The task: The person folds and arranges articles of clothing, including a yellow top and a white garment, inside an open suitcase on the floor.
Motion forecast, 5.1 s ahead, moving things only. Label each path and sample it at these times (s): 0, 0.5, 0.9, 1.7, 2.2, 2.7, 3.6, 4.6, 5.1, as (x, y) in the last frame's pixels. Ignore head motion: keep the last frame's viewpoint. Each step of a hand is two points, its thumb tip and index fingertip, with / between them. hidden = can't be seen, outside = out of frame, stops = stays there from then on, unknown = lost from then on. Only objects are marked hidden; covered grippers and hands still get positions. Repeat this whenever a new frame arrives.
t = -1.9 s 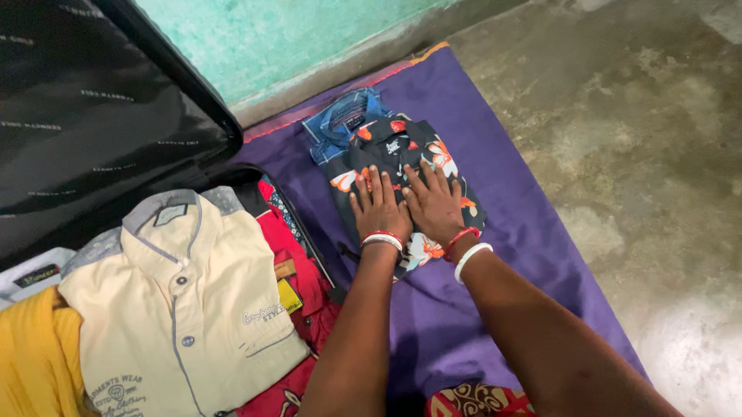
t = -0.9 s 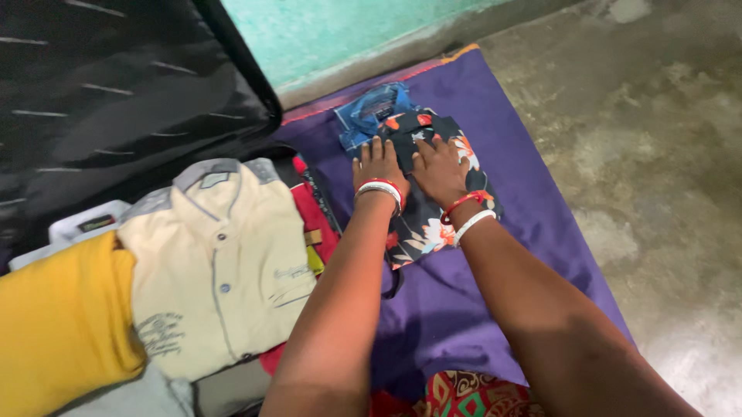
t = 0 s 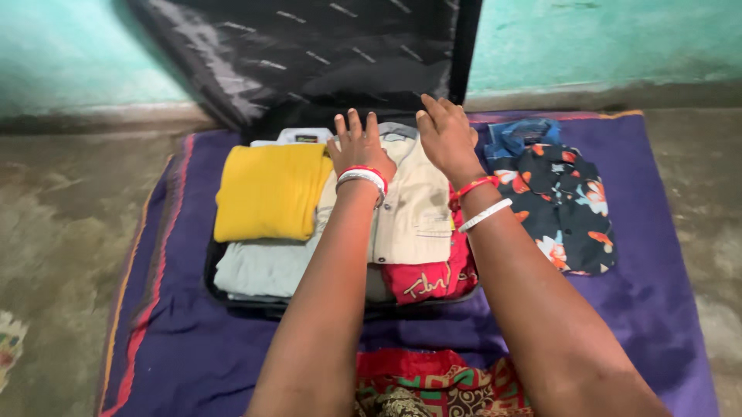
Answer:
yellow ribbed sweater: (269, 192) (269, 192) (269, 192) (253, 191) (248, 191) (264, 131) (356, 181) (344, 174) (342, 169)
left hand: (381, 152)/(370, 113) (312, 178)/(284, 144) (264, 192)/(227, 169) (218, 190)/(190, 202) (209, 177)/(225, 173) (278, 156)/(250, 110) (333, 178)/(294, 169) (300, 177)/(270, 179) (256, 169)/(234, 158)
right hand: (420, 116)/(425, 98) (355, 132)/(360, 112) (298, 150)/(305, 130) (275, 168)/(291, 134) (270, 159)/(287, 126) (303, 70)/(295, 96) (353, 133)/(367, 115) (356, 114)/(391, 96) (405, 137)/(411, 125)

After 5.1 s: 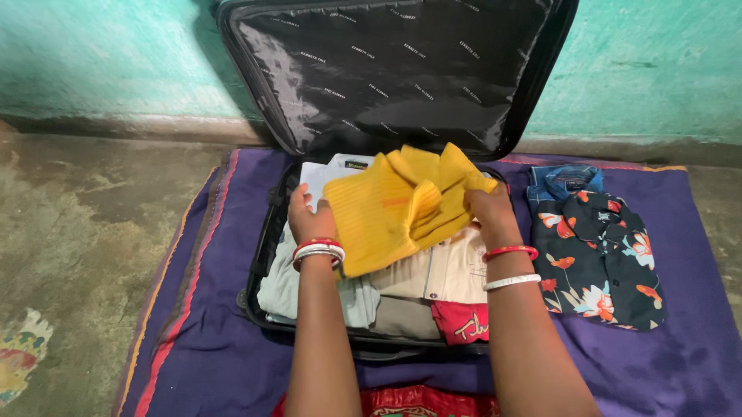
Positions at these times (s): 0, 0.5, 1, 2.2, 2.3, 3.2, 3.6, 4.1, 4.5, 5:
yellow ribbed sweater: (400, 211) (409, 204) (399, 207) (353, 204) (353, 206) (346, 208) (350, 213) (366, 221) (373, 222) (375, 221)
left hand: (323, 198)/(306, 184) (419, 213)/(399, 200) (345, 186)/(351, 177) (236, 189)/(252, 168) (234, 191)/(249, 169) (209, 204)/(221, 183) (219, 197)/(206, 189) (324, 193)/(304, 151) (345, 216)/(349, 178) (334, 214)/(307, 187)
right hand: (466, 192)/(472, 181) (453, 194)/(474, 175) (400, 172)/(431, 149) (454, 180)/(498, 150) (438, 179)/(465, 140) (422, 178)/(417, 158) (418, 186)/(416, 177) (420, 179)/(421, 171) (438, 197)/(431, 178) (473, 153)/(479, 140)

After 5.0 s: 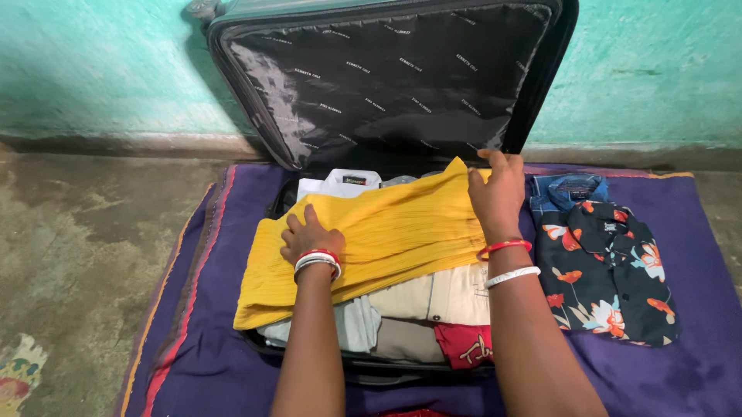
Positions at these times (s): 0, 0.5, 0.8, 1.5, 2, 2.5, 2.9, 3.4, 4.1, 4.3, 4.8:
yellow ribbed sweater: (377, 240) (372, 240) (386, 225) (376, 233) (379, 233) (382, 237) (383, 235) (384, 236) (368, 241) stops
left hand: (335, 234)/(308, 206) (295, 227)/(290, 222) (279, 228)/(279, 224) (286, 217)/(295, 245) (264, 254)/(248, 251) (271, 252)/(258, 235) (271, 259)/(261, 256) (243, 280)/(240, 303) (213, 255)/(218, 241) (203, 262)/(207, 246) (226, 252)/(231, 237)
right hand: (475, 169)/(480, 155) (433, 198)/(438, 181) (334, 238)/(333, 216) (339, 270)/(327, 267) (339, 268)/(328, 261) (308, 253)/(301, 233) (317, 288)/(301, 257) (320, 287)/(300, 255) (322, 284)/(299, 255) (319, 283)/(297, 254) (307, 290)/(289, 260)

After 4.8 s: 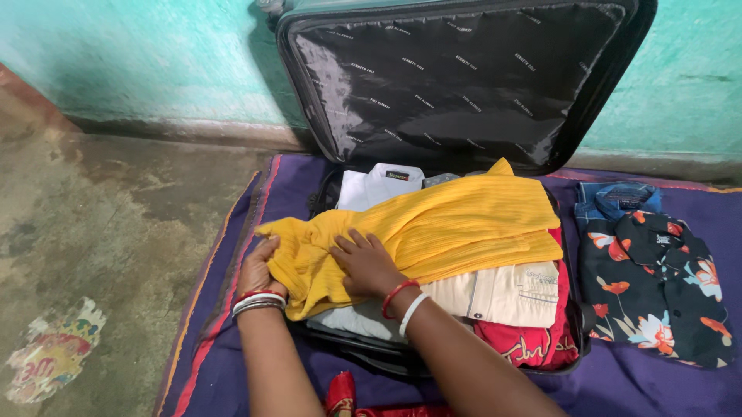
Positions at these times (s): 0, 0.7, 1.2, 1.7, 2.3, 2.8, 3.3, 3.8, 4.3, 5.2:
yellow ribbed sweater: (412, 234) (433, 231) (436, 232) (438, 232) (439, 231) (440, 230) (442, 227) (446, 228) (444, 225) (437, 225)
left hand: (276, 235)/(281, 221) (368, 230)/(367, 212) (314, 243)/(314, 256) (330, 236)/(338, 245) (330, 228)/(337, 230) (324, 247)/(309, 248) (334, 243)/(334, 240) (365, 275)/(350, 231) (348, 248)/(338, 230) (344, 245)/(331, 258)
right hand: (347, 278)/(332, 247) (373, 208)/(360, 211) (365, 222)/(378, 201) (381, 223)/(392, 193) (371, 205)/(386, 179) (369, 245)/(381, 240) (379, 224)/(377, 222) (382, 212)/(380, 208) (384, 221)/(382, 215) (390, 278)/(395, 274)

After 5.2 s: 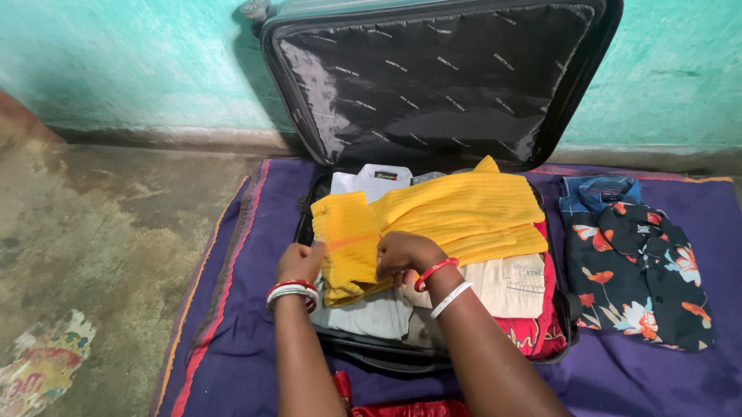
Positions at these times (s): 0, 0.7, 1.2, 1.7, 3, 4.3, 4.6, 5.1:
yellow ribbed sweater: (423, 222) (423, 225) (425, 225) (399, 230) (416, 227) (383, 228) (370, 230) (366, 232)
left hand: (332, 246)/(319, 260) (342, 240)/(319, 243) (329, 233)/(332, 221) (303, 227)/(306, 221) (344, 210)/(330, 206) (329, 218)/(317, 216) (321, 222)/(310, 224) (319, 226)/(309, 226)
right hand: (379, 277)/(383, 272) (366, 242)/(365, 227) (375, 230)/(370, 219) (422, 197)/(420, 193) (494, 217)/(513, 213) (418, 206)/(429, 171) (387, 235)/(391, 201) (387, 255)/(378, 229)

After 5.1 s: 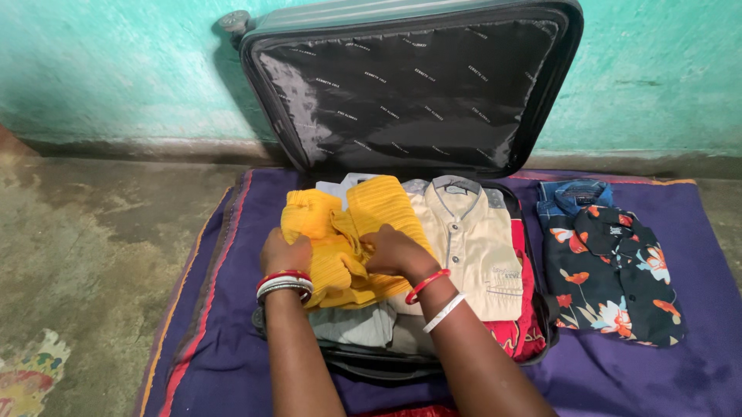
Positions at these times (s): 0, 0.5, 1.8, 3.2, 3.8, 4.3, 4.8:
yellow ribbed sweater: (350, 241) (351, 241) (403, 228) (401, 214) (413, 219) stops
left hand: (303, 237)/(294, 237) (305, 232)/(293, 232) (388, 192)/(376, 183) (351, 184)/(360, 172) (363, 212)/(369, 217) (380, 214)/(373, 208) (358, 206)/(368, 211)
right hand: (371, 263)/(362, 238) (378, 249)/(372, 239) (416, 223)/(411, 216) (447, 209)/(427, 190) (459, 190)/(454, 197) (466, 199)/(460, 190) (463, 194)/(455, 197)

